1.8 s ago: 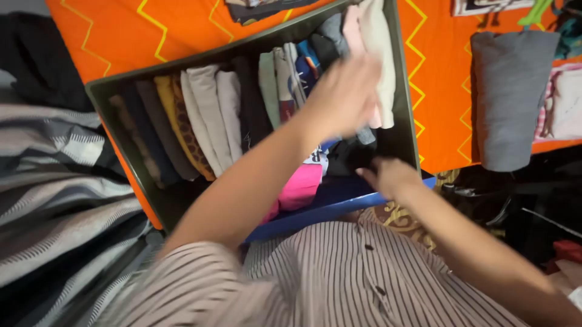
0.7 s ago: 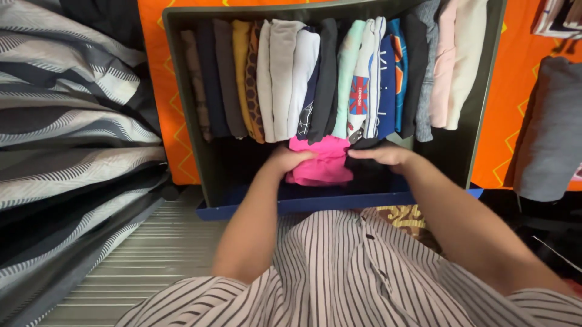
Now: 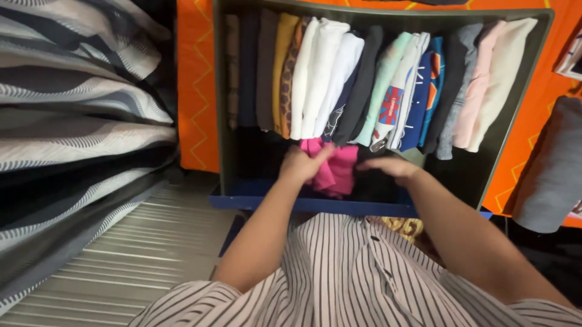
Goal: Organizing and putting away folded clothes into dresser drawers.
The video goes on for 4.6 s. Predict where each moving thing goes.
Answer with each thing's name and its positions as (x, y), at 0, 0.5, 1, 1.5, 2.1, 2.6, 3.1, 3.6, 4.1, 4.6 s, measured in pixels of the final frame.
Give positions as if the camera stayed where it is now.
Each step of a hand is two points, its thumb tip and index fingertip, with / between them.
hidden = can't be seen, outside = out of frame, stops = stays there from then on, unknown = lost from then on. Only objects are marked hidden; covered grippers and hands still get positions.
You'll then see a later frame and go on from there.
blue-fronted drawer of upright folded shirts: (364, 114) (364, 114) (364, 114) (364, 114) (364, 114) (364, 114) (344, 115) (343, 106) (329, 101) (325, 102)
pink and lavender clothes bundle: (333, 168) (365, 179) (289, 175) (285, 165) (285, 165) (307, 154) (301, 158) (297, 141) stops
small black garment: (375, 182) (411, 181) (335, 187) (302, 193) (305, 160) (281, 142) (273, 148) (258, 137) stops
left hand: (326, 147)/(296, 150) (349, 194)/(332, 149) (269, 183)/(246, 151) (292, 183)/(301, 175) (289, 140)/(280, 138) (298, 156)/(272, 127) (305, 156)/(264, 129) (359, 158)/(346, 152) (356, 177)/(342, 186) (356, 175)/(349, 179)
right hand: (362, 166)/(357, 168) (409, 199)/(396, 173) (324, 173)/(326, 163) (309, 209)/(307, 193) (328, 163)/(327, 156) (344, 167)/(347, 159) (454, 141)/(487, 141) (386, 165)/(380, 166) (351, 121)/(349, 118) (381, 143)/(386, 139)

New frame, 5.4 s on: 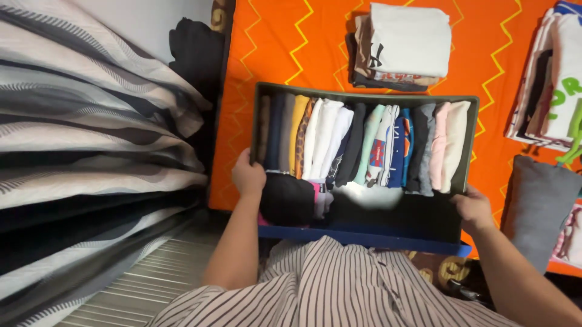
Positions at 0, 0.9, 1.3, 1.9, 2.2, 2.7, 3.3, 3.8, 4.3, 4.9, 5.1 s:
blue-fronted drawer of upright folded shirts: (361, 168) (350, 151) (321, 153) (333, 155) (333, 155) (333, 155) (333, 155) (337, 156) (341, 174) (367, 189) (352, 188)
left hand: (253, 162)/(248, 149) (273, 186)/(249, 164) (313, 231)/(314, 223) (318, 240)/(310, 220) (302, 216)/(300, 209) (374, 172)/(375, 133) (390, 141)/(378, 104) (274, 121)/(246, 109) (255, 162)/(241, 148) (228, 231)/(225, 234) (213, 260)/(215, 267)
right hand: (451, 198)/(448, 182) (435, 248)/(444, 238) (409, 261)/(405, 244) (427, 248)/(430, 237) (443, 226)/(447, 233) (434, 228)/(457, 218) (435, 237)/(450, 229) (452, 218)/(468, 201) (461, 194)/(471, 184) (497, 184)/(491, 159) (473, 167)/(467, 158)

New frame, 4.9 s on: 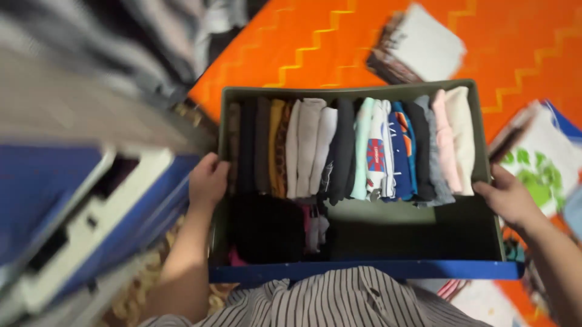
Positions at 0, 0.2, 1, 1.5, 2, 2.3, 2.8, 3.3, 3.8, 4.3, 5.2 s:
blue-fronted drawer of upright folded shirts: (357, 182) (343, 179) (227, 211) (184, 211) (176, 209) (166, 217) (160, 222) (151, 226) (130, 234) (116, 240) (81, 203)
left hand: (225, 161)/(220, 164) (201, 185)/(199, 193) outside (17, 321)/(20, 315) (28, 308)/(23, 304) (10, 324)/(7, 321) (6, 320)/(3, 321) outside outside outside outside
right hand: (476, 185)/(474, 165) (459, 166)/(454, 158) (283, 155)/(275, 148) (244, 166)/(238, 157) (233, 160)/(228, 151) (223, 156)/(218, 148) (222, 161)/(216, 153) (221, 161)/(216, 150) (254, 157)/(252, 164) (227, 185)/(231, 186) (174, 169)/(179, 167)

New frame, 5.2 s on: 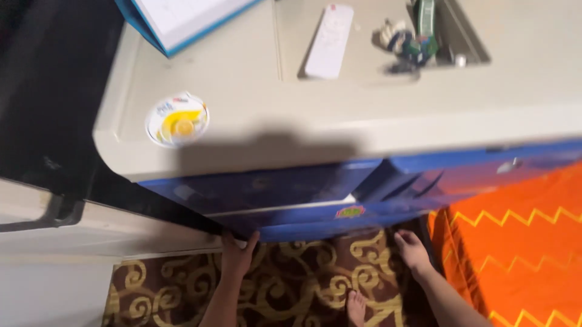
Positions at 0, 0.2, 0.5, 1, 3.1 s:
blue-fronted drawer of upright folded shirts: (332, 216) (285, 177) stops
blue-fronted drawer of mostly dark clothes: (332, 232) (332, 232) (317, 220) (302, 231) (310, 235)
left hand: (256, 230)/(225, 224) (251, 223)/(232, 209) (243, 221)/(220, 215) (252, 261)/(218, 259) (267, 229)/(261, 210)
right hand: (397, 233)/(397, 231) (404, 206)/(405, 202) (423, 186)/(421, 178) (412, 195)/(413, 192) (344, 245)/(350, 237)

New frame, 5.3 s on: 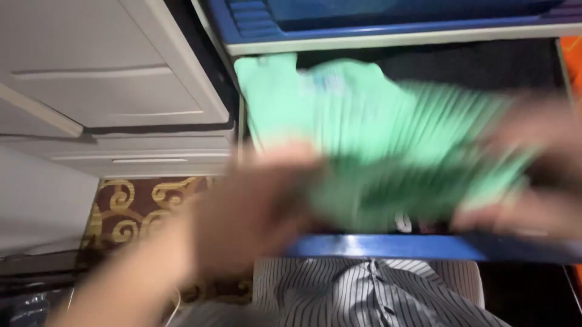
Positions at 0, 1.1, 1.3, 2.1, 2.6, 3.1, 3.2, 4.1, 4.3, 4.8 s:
mint green jersey: (382, 145) (324, 171) (325, 171) (336, 209) (336, 209) (336, 209) (336, 209) (340, 197) (336, 199) (330, 176)
small folded charcoal garment: hidden (296, 102) (296, 102) (295, 116) (317, 126) (301, 105) (302, 109) (244, 87) stops
left hand: (325, 209)/(335, 184) (297, 162)/(294, 153) (324, 151)/(308, 144) (318, 148)/(306, 139) (288, 132)/(302, 111) (280, 105)/(284, 91) (268, 109)/(266, 100) (321, 214)/(301, 176) (322, 224)/(296, 176) (314, 194)/(327, 173)

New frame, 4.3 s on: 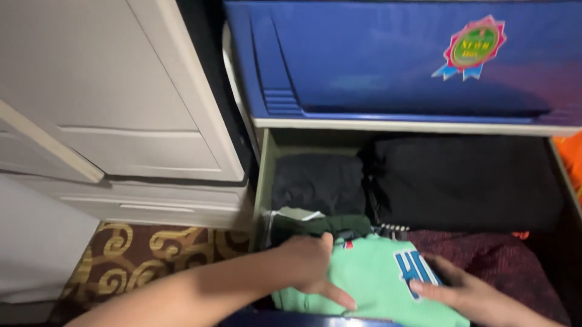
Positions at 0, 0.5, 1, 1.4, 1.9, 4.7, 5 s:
mint green jersey: (368, 280) (372, 258) (323, 177) (304, 162) (314, 169) (334, 190) (334, 190)
black Puma garment: (324, 267) (324, 267) (324, 267) (324, 267) (324, 267) (450, 178) (471, 300)
left hand: (349, 306)/(317, 244) (349, 274)/(356, 247) (297, 165)/(306, 153) (305, 160)/(299, 149) (297, 210)/(298, 151) (377, 112)/(362, 116) outside
right hand: (413, 280)/(412, 258) (410, 269)/(383, 221) (341, 149)/(342, 147) (334, 167)/(335, 140) (333, 182)/(352, 158) unknown

